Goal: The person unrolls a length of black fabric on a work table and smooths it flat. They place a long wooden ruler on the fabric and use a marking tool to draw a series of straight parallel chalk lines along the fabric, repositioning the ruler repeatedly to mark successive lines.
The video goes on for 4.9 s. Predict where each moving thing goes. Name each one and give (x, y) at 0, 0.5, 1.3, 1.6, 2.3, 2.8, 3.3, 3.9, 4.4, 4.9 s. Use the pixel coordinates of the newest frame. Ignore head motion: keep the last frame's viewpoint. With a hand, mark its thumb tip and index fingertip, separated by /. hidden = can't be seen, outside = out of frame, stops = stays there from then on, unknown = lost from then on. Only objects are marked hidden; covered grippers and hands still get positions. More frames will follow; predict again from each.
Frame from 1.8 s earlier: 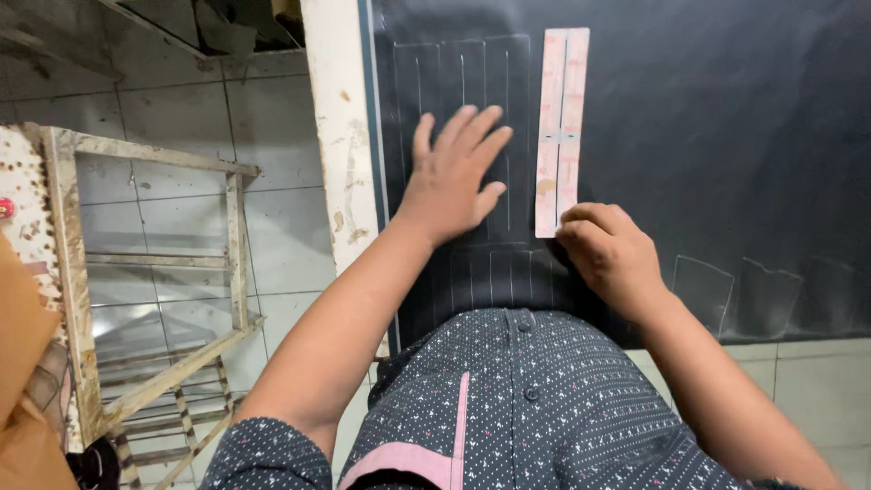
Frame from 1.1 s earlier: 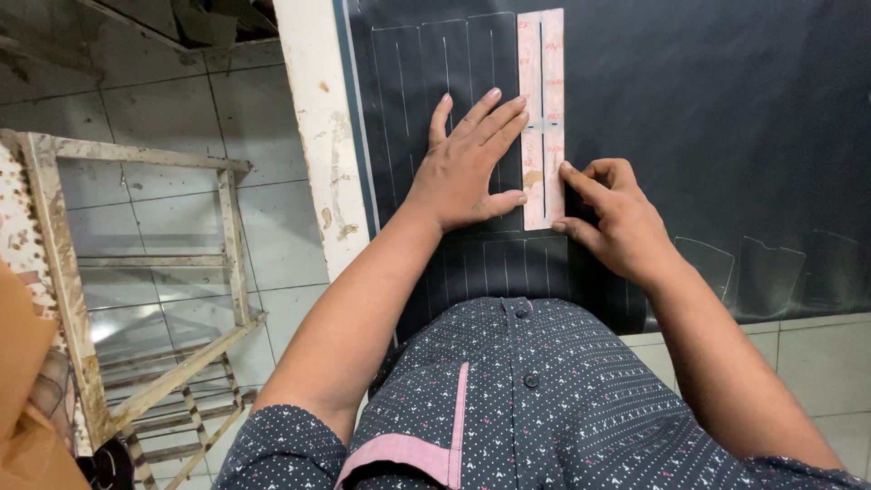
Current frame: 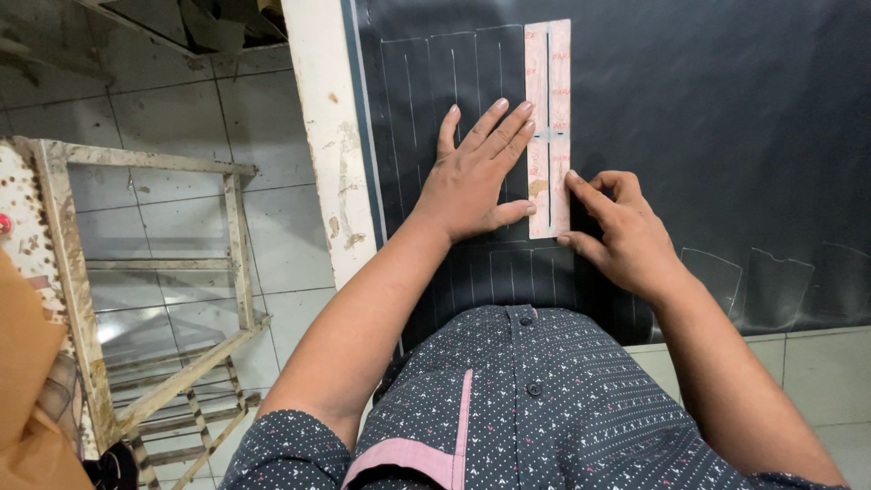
thin marking pen: hidden hidden hidden (589, 68) (592, 10) (588, 204) (582, 243) (572, 229) (586, 68) (569, 38)
left hand: (528, 213)/(530, 125) (532, 215)/(542, 139) (537, 216)/(545, 138) (540, 179)/(558, 119) (540, 176)/(563, 109) (540, 194)/(561, 111) (539, 210)/(552, 126) (540, 212)/(547, 136) (538, 214)/(540, 142) (537, 211)/(543, 132)
right hand: (563, 241)/(569, 175) (567, 237)/(568, 173) (583, 208)/(579, 173) (612, 41)/(605, 48) outside/(612, 2) (596, 210)/(603, 203) (589, 254)/(592, 246) (578, 237)/(581, 227) (586, 79)/(588, 75) (577, 52)/(579, 48)

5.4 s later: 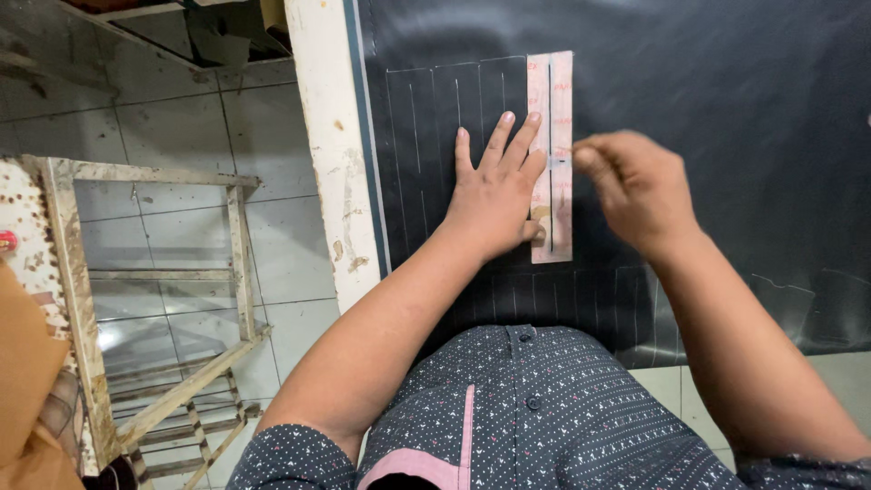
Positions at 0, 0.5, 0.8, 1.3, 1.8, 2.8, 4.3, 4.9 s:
pink slotted ruler template: (551, 159) (573, 141) (620, 191) (634, 200) (594, 158) stops
thin marking pen: (572, 150) hidden hidden hidden (638, 193) (634, 195) (635, 194) (646, 56)
left hand: (535, 238)/(540, 157) (553, 259)/(574, 232) (547, 237)/(560, 193) (553, 209)/(559, 158) (574, 220)/(580, 140) (574, 227)/(580, 143) (579, 220)/(584, 133) (573, 225)/(584, 142)
right hand: (583, 151)/(584, 147) (570, 141)/(566, 112) (642, 197)/(674, 162) (650, 238)/(681, 223) (609, 194)/(620, 189) (604, 197)/(617, 169) (606, 194)/(616, 167) (656, 55)/(645, 54)

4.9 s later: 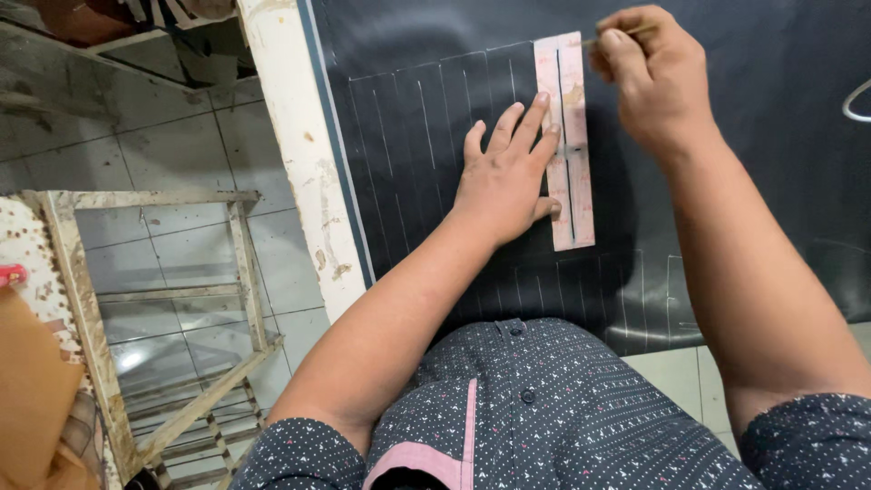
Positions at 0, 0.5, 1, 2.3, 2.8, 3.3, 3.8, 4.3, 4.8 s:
thin marking pen: (606, 38) (557, 33) (592, 31) (579, 246) (586, 216) (580, 65) (590, 133) (782, 260) (788, 269)
left hand: (552, 214)/(554, 131) (551, 214)/(563, 134) (549, 207)/(573, 138) (550, 211)/(565, 146) (555, 214)/(554, 134) (551, 214)/(553, 134) (550, 211)/(554, 128) (454, 249)/(436, 200) (421, 278)/(400, 240)
right hand: (615, 36)/(605, 37) (577, 20)/(570, 23) (603, 29)/(604, 30) (582, 253)/(583, 247) (585, 214)/(591, 208) (585, 66)/(585, 58) (576, 132)/(583, 136) (757, 263)/(768, 256) (776, 268)/(782, 266)

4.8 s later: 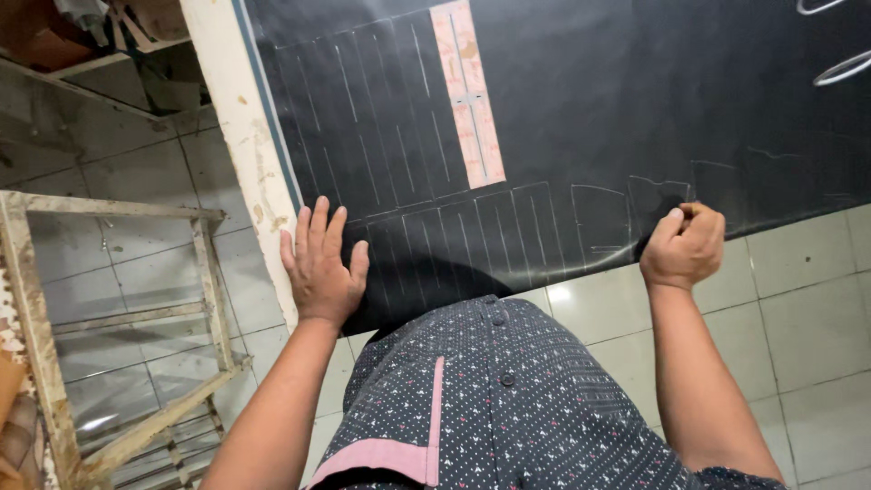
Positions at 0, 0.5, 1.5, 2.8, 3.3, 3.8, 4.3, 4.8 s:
pink slotted ruler template: (468, 97) (468, 97) (473, 96) (503, 93) stops
thin marking pen: (687, 210) (681, 216) (637, 178) hidden hidden hidden hidden (487, 2)
left hand: (362, 246)/(340, 211) (359, 250)/(336, 214) (469, 173)/(461, 114) (501, 175)/(489, 110) (503, 176)/(491, 111) (502, 171)/(494, 111) (501, 173)/(494, 116) (494, 136)/(497, 75)
right hand: (678, 210)/(682, 208) (668, 220)/(680, 213) (619, 188)/(626, 172) (536, 187)/(530, 135) (539, 187)/(530, 136) (539, 188)/(529, 138) (534, 91)/(530, 85) outside

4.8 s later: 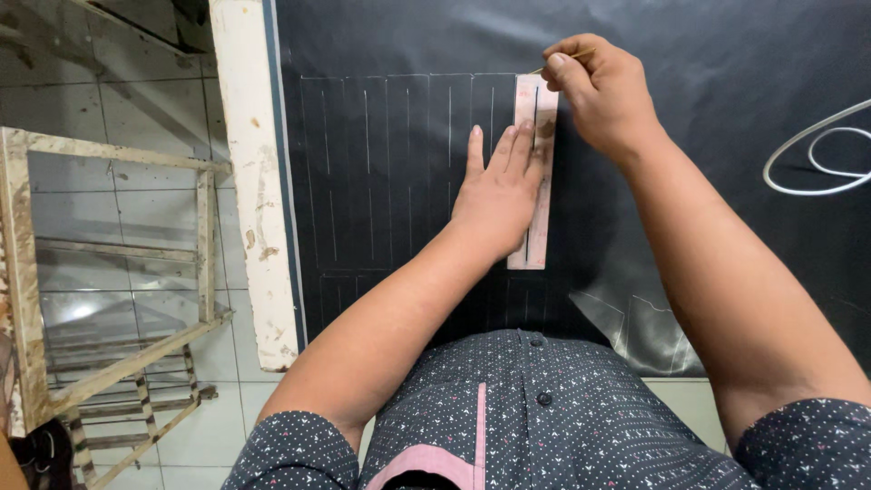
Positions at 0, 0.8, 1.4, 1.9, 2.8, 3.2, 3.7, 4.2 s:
pink slotted ruler template: (532, 174) (533, 173) (534, 171) (536, 172) (535, 174) (535, 174) (532, 174) (565, 176)
thin marking pen: (544, 68) (569, 82) (556, 270) (526, 273) (543, 154) (551, 95) (575, 177) (594, 246)
left hand: (515, 204)/(536, 143) (509, 229)/(539, 148) (514, 240)/(539, 147) (516, 242)/(530, 158) (513, 240)/(523, 166) (515, 243)/(525, 162) (507, 245)/(523, 156) (539, 242)/(552, 154)
right hand: (557, 59)/(549, 57) (572, 90)/(575, 90) (563, 284)/(559, 273) (537, 291)/(530, 278) (551, 151)/(555, 143) (549, 105)/(554, 98) (610, 181)/(598, 171) (577, 267)/(587, 213)

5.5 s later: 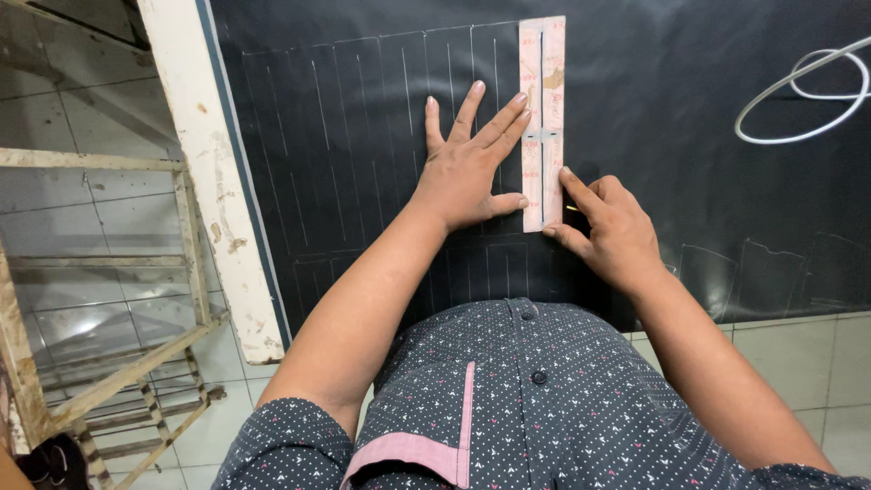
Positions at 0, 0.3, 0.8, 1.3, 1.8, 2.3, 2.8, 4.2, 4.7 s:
thin marking pen: (572, 208) (572, 209) (572, 209) (575, 211) (563, 121) (549, 14) (578, 14) (537, 237) (554, 221)
left hand: (523, 212)/(530, 114) (521, 211)/(532, 115) (527, 212)/(531, 115) (523, 200)/(530, 114) (522, 189)/(533, 124) (521, 195)/(557, 96) (522, 198)/(558, 98) (520, 197)/(551, 114) (525, 197)/(535, 106)
right hand: (550, 233)/(564, 173) (550, 234)/(564, 173) (551, 233)/(564, 173) (553, 232)/(564, 173) (603, 128)/(595, 121) (563, 2)/(555, 5) (588, 3)/(592, 5) (547, 249)/(547, 239) (557, 222)/(561, 215)

